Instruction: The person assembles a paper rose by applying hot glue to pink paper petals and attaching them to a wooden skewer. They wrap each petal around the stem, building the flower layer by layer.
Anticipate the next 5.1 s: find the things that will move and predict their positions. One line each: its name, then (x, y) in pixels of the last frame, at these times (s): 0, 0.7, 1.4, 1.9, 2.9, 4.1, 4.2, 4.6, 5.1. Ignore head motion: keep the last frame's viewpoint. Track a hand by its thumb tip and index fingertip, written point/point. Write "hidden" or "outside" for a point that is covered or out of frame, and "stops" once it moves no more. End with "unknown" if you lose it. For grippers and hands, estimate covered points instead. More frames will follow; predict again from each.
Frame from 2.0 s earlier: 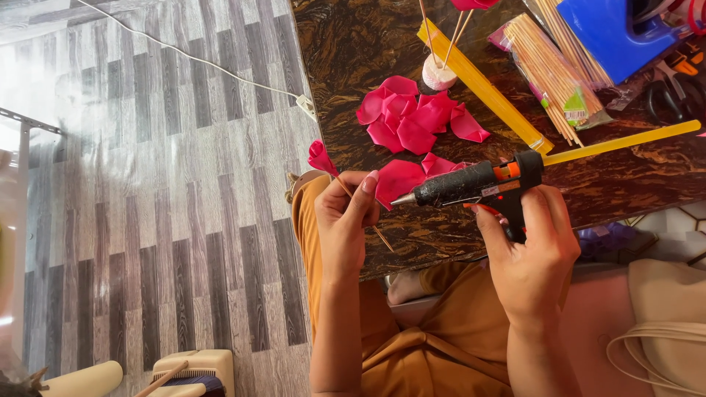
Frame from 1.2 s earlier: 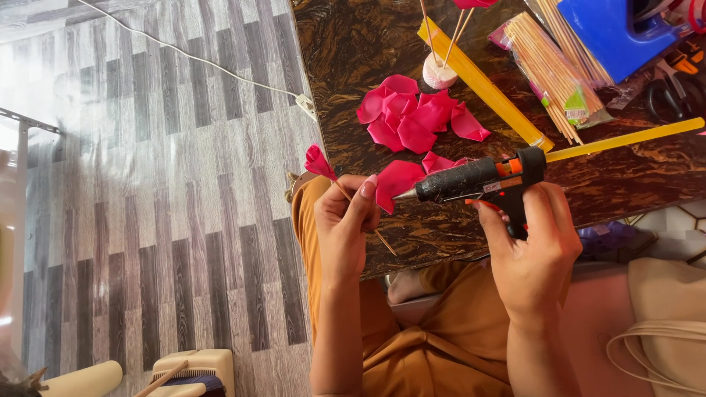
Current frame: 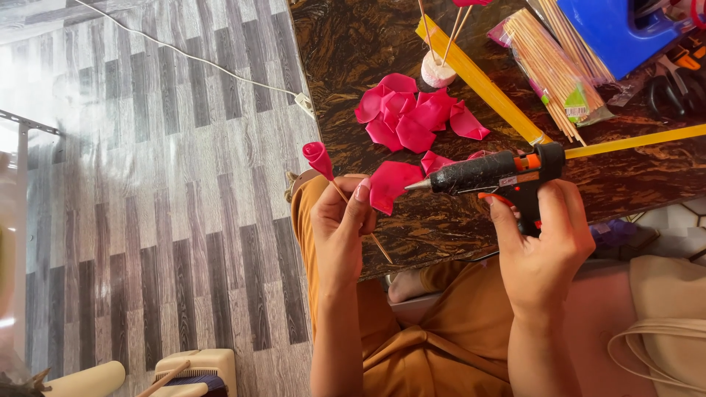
black hot glue gun: (503, 174) (506, 169) (509, 169) (513, 167) (521, 162) (474, 195) (470, 198) (462, 192) (462, 192)
pink rose bud on wooden skewer: (327, 174) (331, 173) (332, 175) (331, 176) (327, 178) (330, 180) (330, 180) (353, 182) (414, 206)
pink paper petal: (392, 184) (391, 182) (393, 184) (393, 183) (390, 187) (390, 198) (389, 197) (410, 205) (466, 247)
left hand: (363, 187)/(370, 196) (362, 187)/(365, 200) (365, 191)/(368, 204) (363, 191)/(366, 206) (359, 196)/(360, 207) (359, 201)/(365, 207) (359, 201)/(367, 205) (377, 204)/(389, 209) (437, 236)/(445, 245)
right hand: (490, 191)/(528, 209) (491, 188)/(528, 206) (492, 192)/(526, 195) (495, 190)/(530, 198) (498, 185)/(532, 195) (464, 216)/(495, 198) (462, 218)/(494, 201) (486, 217)/(503, 206) (453, 237)/(442, 225)

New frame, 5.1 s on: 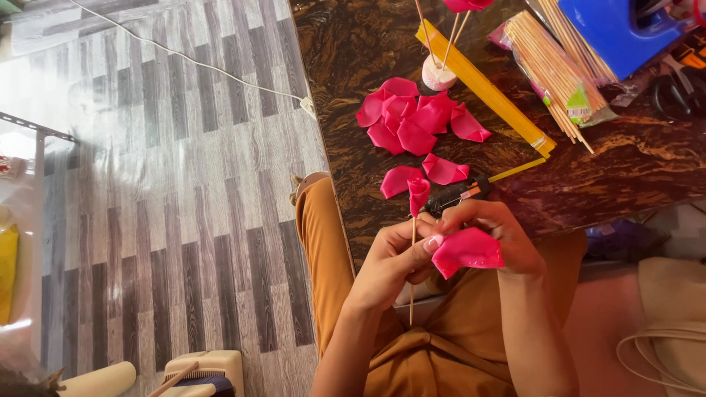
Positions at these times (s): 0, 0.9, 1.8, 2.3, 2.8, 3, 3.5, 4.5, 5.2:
pink rose bud on wooden skewer: (416, 210) (400, 214) (380, 248) (387, 248) (390, 237) (387, 234) (397, 219) (418, 249) (431, 272)
pink paper petal: (468, 250) (468, 247) (477, 236) (463, 234) (466, 234) (464, 231) (449, 247) (433, 278) (431, 298)
left hand: (439, 240)/(447, 249) (401, 226)/(432, 240) (441, 281)/(432, 265) (447, 254)/(443, 258) (448, 251)/(446, 256) (443, 247)/(441, 253) (389, 230)/(442, 230) (421, 266)/(436, 259) (433, 267)/(430, 279)
right hand: (455, 241)/(444, 229) (488, 245)/(487, 233) (495, 245)/(490, 245) (477, 251)/(476, 246) (480, 257)/(481, 246) (475, 256)/(474, 242) (460, 271)/(463, 256) (446, 299)/(454, 292) (446, 319)/(454, 311)

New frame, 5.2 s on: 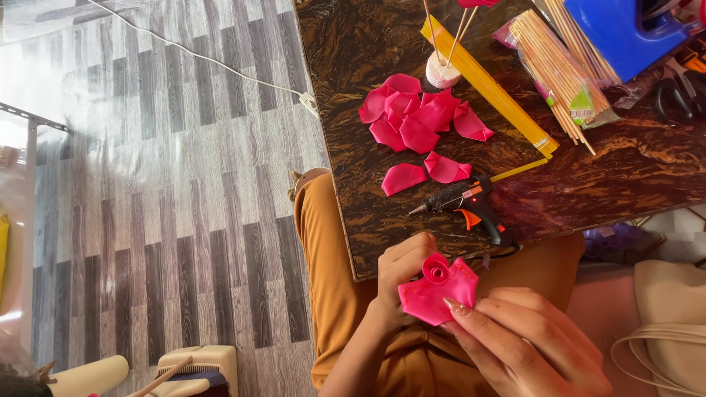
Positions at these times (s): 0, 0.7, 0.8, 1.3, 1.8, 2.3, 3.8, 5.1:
pink rose bud on wooden skewer: (436, 270) (443, 295) (445, 298) (447, 302) (446, 306) (461, 307) (463, 294) (473, 324)
pink paper petal: (437, 297) (442, 315) (442, 316) (443, 320) (442, 321) (455, 321) (451, 310) (467, 336)
left hand: (438, 265)/(435, 277) (459, 270)/(444, 289) (449, 280)/(445, 290) (461, 271)/(443, 294) (442, 281)/(442, 289) (438, 304)/(434, 279) (428, 291)/(419, 280) (446, 309)/(436, 299)
right hand: (452, 318)/(461, 310) (455, 334)/(466, 327) (450, 334)/(469, 329) (451, 337)/(471, 329) (498, 337)/(492, 317) (516, 321)/(479, 292) (497, 288)/(468, 284) (474, 327)/(470, 320)

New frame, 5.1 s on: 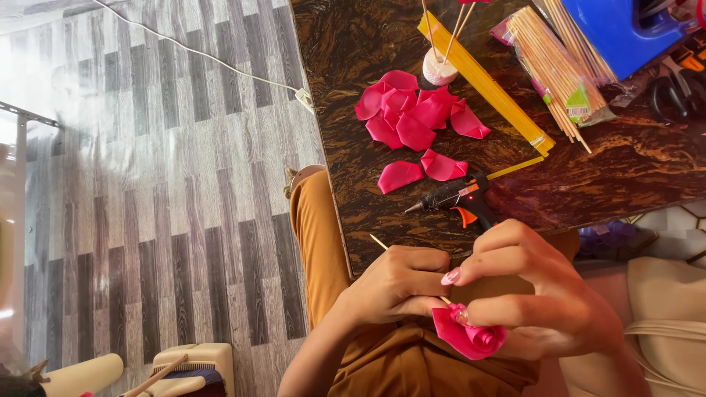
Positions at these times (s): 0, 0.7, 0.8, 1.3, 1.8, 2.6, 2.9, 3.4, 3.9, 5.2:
pink rose bud on wooden skewer: (469, 324) (476, 339) (477, 342) (479, 352) (479, 354) (466, 277) (461, 262) (459, 245) (451, 242) (459, 230)
pink paper petal: (463, 336) (474, 352) (475, 354) (479, 368) (478, 369) (464, 282) (456, 265) hidden hidden hidden
left hand: (443, 310)/(432, 299) (457, 326)/(454, 310) (457, 330)/(466, 313) (456, 336)/(465, 322) (462, 347)/(467, 327) (452, 273)/(459, 260) (449, 252)/(455, 243) (438, 237)/(438, 238) (427, 234)/(430, 240) (450, 241)/(446, 249)
right hand: (470, 327)/(466, 320) (480, 356)/(474, 352) (482, 362)/(477, 357) (470, 371)/(473, 369) (465, 374)/(474, 369) (451, 295)/(466, 263) (441, 274)/(462, 250) (437, 242)/(454, 243) (435, 242)/(442, 244) (446, 239)/(452, 233)

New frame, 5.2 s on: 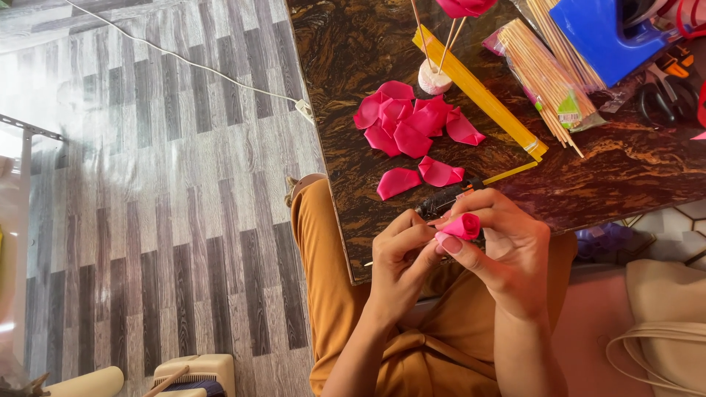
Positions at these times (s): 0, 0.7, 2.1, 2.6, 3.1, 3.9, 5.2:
pink rose bud on wooden skewer: (456, 230) (445, 227) (445, 224) (441, 211) (444, 201) (443, 260) (358, 207)
pink paper petal: (397, 182) (397, 182) (397, 182) (397, 182) (397, 182) (397, 182) (413, 213)
left hand: (447, 241)/(443, 250) (428, 235)/(432, 225) (426, 238)/(432, 219) (425, 234)/(431, 215) (427, 224)/(435, 206) (434, 256)/(435, 241) (403, 224)/(395, 212)
right hand: (442, 239)/(448, 233) (427, 227)/(437, 232) (427, 232)/(437, 219) (425, 220)/(431, 211) (424, 215)/(430, 206) (448, 276)/(440, 241) (418, 218)/(405, 210)

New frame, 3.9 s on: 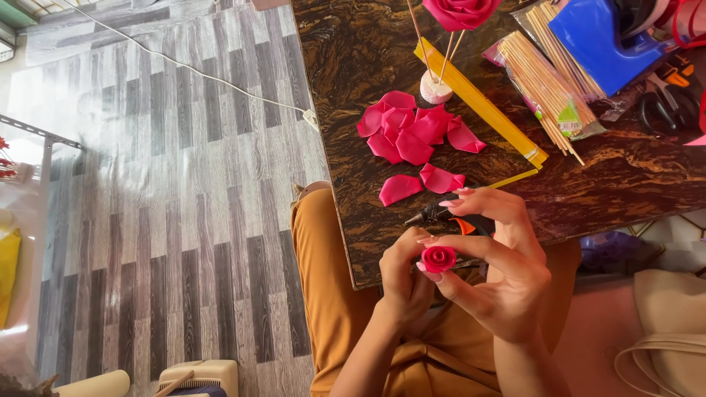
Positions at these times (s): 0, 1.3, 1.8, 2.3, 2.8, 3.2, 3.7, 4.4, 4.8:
black hot glue gun: (450, 215) (450, 215) (450, 215) (450, 215) (467, 205) (500, 203) (485, 192) (475, 190) (472, 196)
pink rose bud on wooden skewer: (438, 259) (358, 209) (365, 201) (336, 187) (348, 181) (360, 174) (378, 171) stops
pink paper petal: (399, 189) (411, 215) (409, 217) (383, 191) (393, 190) (399, 187) (409, 184) stops
left hand: (430, 257)/(431, 242) (402, 226)/(394, 214) (401, 228)/(397, 217) (373, 200)/(372, 204) (383, 199)/(378, 198) (389, 196)/(385, 195) (397, 193)/(392, 197) (399, 193)/(383, 209) (397, 195)/(387, 205)
right hand: (440, 272)/(434, 240) (415, 220)/(403, 213) (402, 211)/(396, 199) (443, 240)/(489, 215) (446, 230)/(482, 221) (489, 231)/(506, 226) (485, 221)/(511, 233) (478, 222)/(504, 226) (481, 227)/(508, 231)

